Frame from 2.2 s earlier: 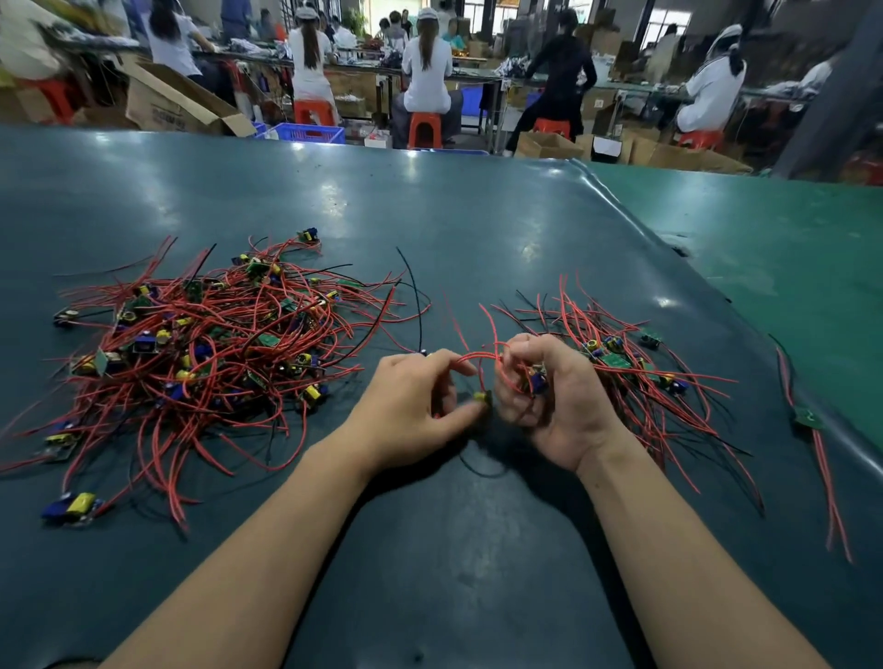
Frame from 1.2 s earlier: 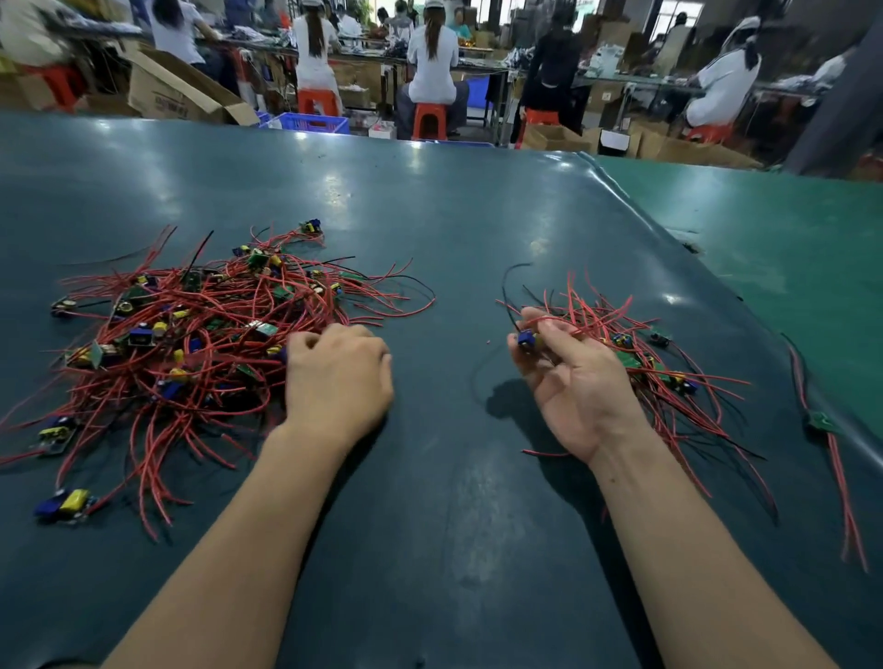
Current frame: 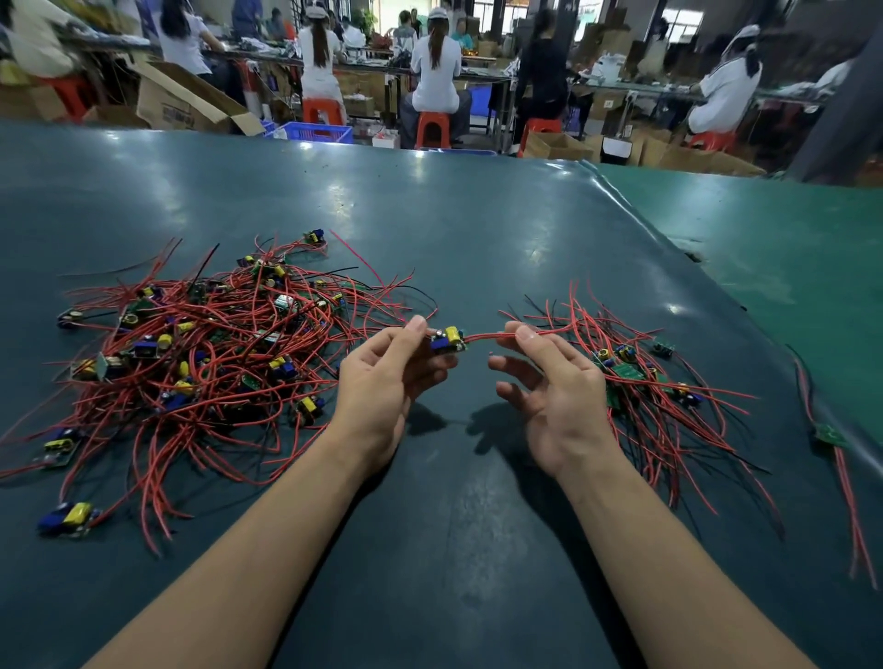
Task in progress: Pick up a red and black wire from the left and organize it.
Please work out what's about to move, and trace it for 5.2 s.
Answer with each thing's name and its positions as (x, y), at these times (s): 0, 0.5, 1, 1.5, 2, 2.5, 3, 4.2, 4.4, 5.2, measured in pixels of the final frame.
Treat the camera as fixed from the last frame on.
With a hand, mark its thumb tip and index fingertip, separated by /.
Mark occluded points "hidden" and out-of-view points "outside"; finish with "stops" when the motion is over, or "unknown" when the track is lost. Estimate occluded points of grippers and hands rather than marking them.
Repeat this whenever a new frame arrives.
small circuit board with red and black wires: (446, 339) (421, 372) (459, 432) (444, 423) (443, 424) (453, 426) (450, 443) (454, 424) (458, 438) (456, 432)
left hand: (423, 323)/(433, 336) (434, 327)/(457, 350) (476, 388)/(486, 414) (485, 384)/(478, 413) (479, 381)/(489, 404) (479, 386)/(489, 408) (488, 404)/(497, 427) (476, 380)/(484, 403) (486, 390)/(491, 415) (481, 388)/(490, 410)
right hand: (513, 332)/(505, 331) (516, 340)/(484, 354) (474, 364)/(460, 385) (499, 334)/(486, 363) (508, 335)/(495, 347) (493, 344)/(468, 361) (502, 354)/(478, 360) (484, 355)/(483, 367) (487, 354)/(477, 369) (518, 337)/(502, 332)

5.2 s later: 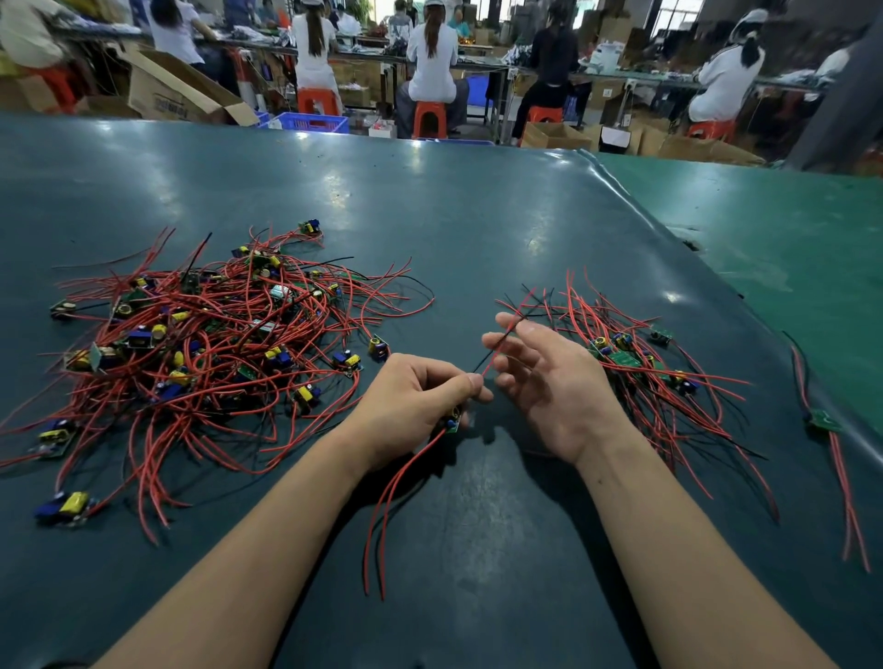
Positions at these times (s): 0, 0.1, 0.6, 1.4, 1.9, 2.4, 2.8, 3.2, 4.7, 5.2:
small circuit board with red and black wires: (451, 421) (450, 421) (449, 422) (449, 422) (450, 434) (418, 334) (469, 354) (466, 361) (460, 366) (465, 369)
left hand: (476, 377)/(485, 398) (477, 377)/(486, 400) (477, 379)/(485, 402) (479, 378)/(489, 404) (488, 391)/(498, 415) (400, 306)/(419, 335) (467, 360)/(456, 356) (468, 356)/(459, 361) (464, 357)/(453, 369) (469, 364)/(454, 374)
right hand: (513, 326)/(497, 321) (509, 325)/(494, 325) (506, 330)/(507, 330) (534, 306)/(523, 331) (553, 308)/(547, 340) (453, 361)/(449, 331) (479, 334)/(474, 351) (512, 317)/(503, 336) (493, 333)/(486, 340) (570, 315)/(566, 310)

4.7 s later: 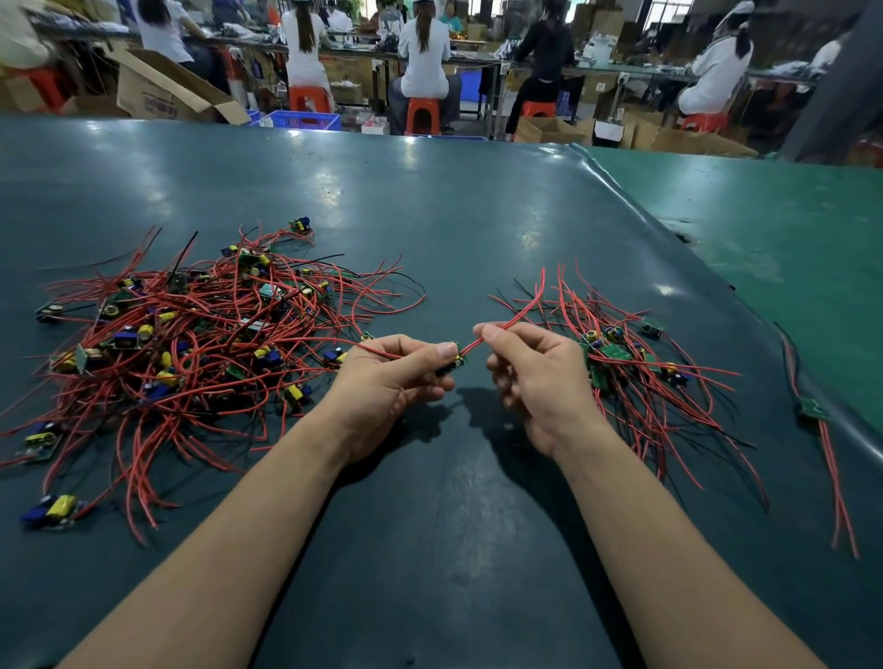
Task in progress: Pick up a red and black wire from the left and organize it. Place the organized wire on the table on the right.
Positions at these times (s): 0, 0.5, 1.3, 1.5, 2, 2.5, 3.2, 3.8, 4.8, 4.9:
small circuit board with red and black wires: (451, 361) (456, 364) (455, 352) (461, 345) (488, 328) (607, 344) stops
small circuit board with red and black wires: (367, 338) (367, 338) (367, 338) (367, 338) (367, 338) (371, 348) (475, 326) (429, 321) (460, 349) (454, 343)
left hand: (454, 353)/(443, 364) (460, 359)/(444, 369) (440, 328)/(445, 352) (430, 322)/(445, 342) (312, 290)/(358, 303) (388, 339)/(364, 325) (465, 351)/(464, 348) (442, 327)/(435, 322) (472, 365)/(463, 351) (465, 356)/(456, 349)
right hand: (484, 328)/(477, 335) (561, 309)/(557, 304) (431, 368)/(433, 340) (440, 350)/(443, 342) (473, 317)/(482, 344) (549, 315)/(531, 322) (491, 318)/(490, 320) (471, 335)/(477, 328) (477, 331)/(469, 341) (481, 323)/(476, 338)

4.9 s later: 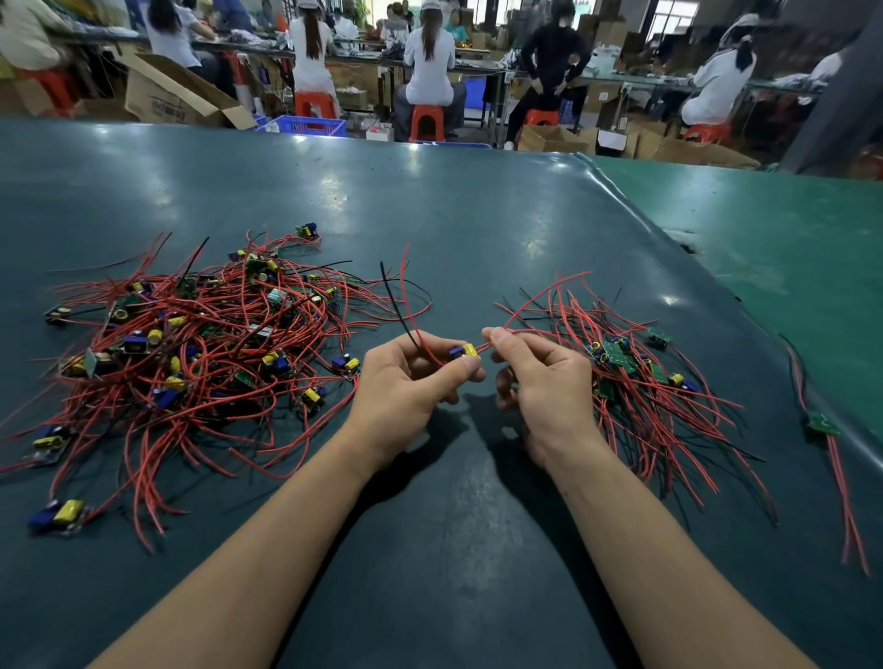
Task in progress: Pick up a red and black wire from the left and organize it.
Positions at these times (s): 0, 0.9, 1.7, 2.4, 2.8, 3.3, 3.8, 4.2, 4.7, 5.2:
small circuit board with red and black wires: (464, 352) (465, 362) (468, 366) (463, 362) (457, 354) (461, 355) (398, 311) (445, 369) (464, 384) (463, 393)
left hand: (472, 364)/(464, 357) (473, 371)/(463, 367) (479, 379)/(468, 374) (474, 372)/(465, 370) (473, 364)/(458, 359) (471, 367)/(462, 363) (389, 295)/(384, 306) (457, 334)/(471, 353) (473, 358)/(484, 389) (477, 369)/(488, 408)
right hand: (489, 331)/(484, 346) (500, 334)/(510, 344) (538, 329)/(533, 311) (573, 315)/(556, 313) (572, 304)/(547, 313) (507, 326)/(511, 337) (497, 343)/(494, 371) (480, 336)/(452, 358) (476, 345)/(482, 359) (481, 341)/(493, 358)

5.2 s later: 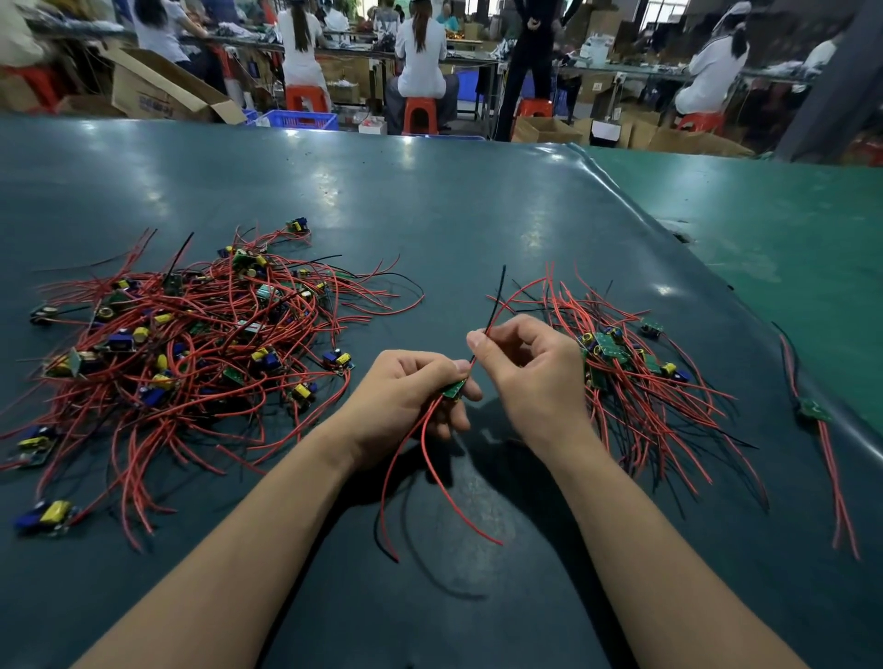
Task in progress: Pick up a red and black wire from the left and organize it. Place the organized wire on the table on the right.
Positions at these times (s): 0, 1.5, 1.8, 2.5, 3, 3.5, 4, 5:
small circuit board with red and black wires: (454, 386) (451, 384) (455, 389) (434, 363) (628, 303) (599, 345) stops
small circuit board with red and black wires: (337, 359) (337, 359) (337, 359) (337, 359) (343, 361) (349, 364) (354, 366) (475, 337)
left hand: (468, 361)/(479, 401) (475, 359)/(479, 393) (469, 361)/(479, 396) (444, 334)/(460, 339) (364, 298)/(383, 305) (340, 342)/(316, 334) (364, 363)/(352, 354) (473, 350)/(480, 348)
right hand: (472, 334)/(484, 351) (534, 300)/(524, 300) (478, 334)/(466, 349) (435, 354)/(434, 370) (583, 300)/(594, 298) (505, 327)/(504, 332) (491, 339)/(482, 346) (483, 332)/(488, 343)

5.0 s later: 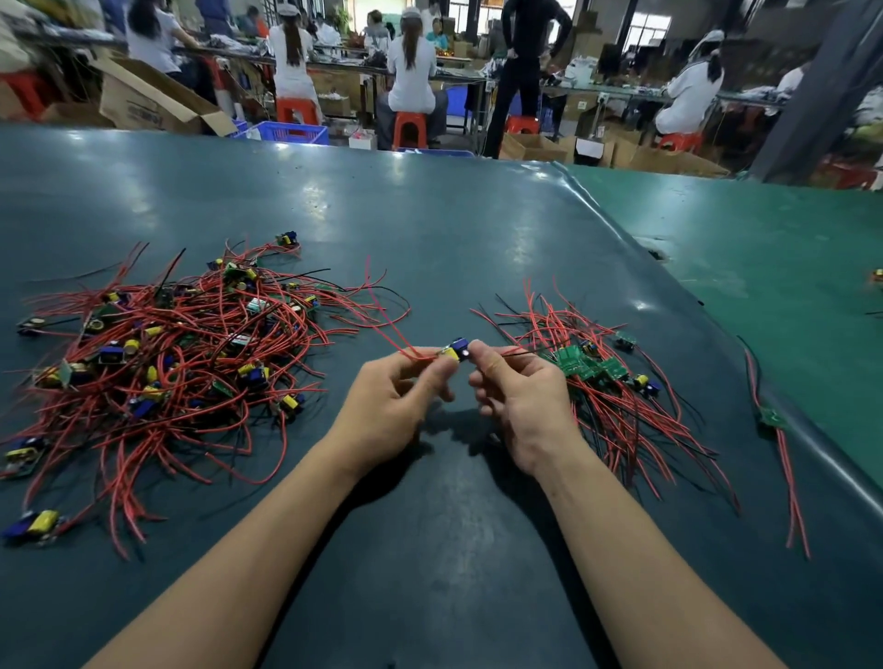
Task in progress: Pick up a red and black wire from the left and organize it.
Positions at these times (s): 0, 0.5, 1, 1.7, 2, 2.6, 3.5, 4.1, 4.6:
small circuit board with red and black wires: (457, 350) (439, 352) (433, 353) (425, 346) (416, 342) (441, 354) (428, 361) (412, 347) (409, 342)
left hand: (455, 362)/(462, 360) (430, 349)/(435, 368) (430, 349)/(428, 375) (424, 342)/(426, 367) (412, 334)/(417, 360) (435, 353)/(435, 379) (424, 355)/(419, 387) (413, 340)/(411, 363) (394, 334)/(404, 350)
right hand: (465, 345)/(470, 356) (450, 355)/(454, 359) (455, 347)/(458, 356) (474, 339)/(477, 355) (529, 330)/(533, 346) (454, 362)/(445, 358) (518, 342)/(522, 318) (545, 342)/(538, 331) (475, 336)/(450, 359)

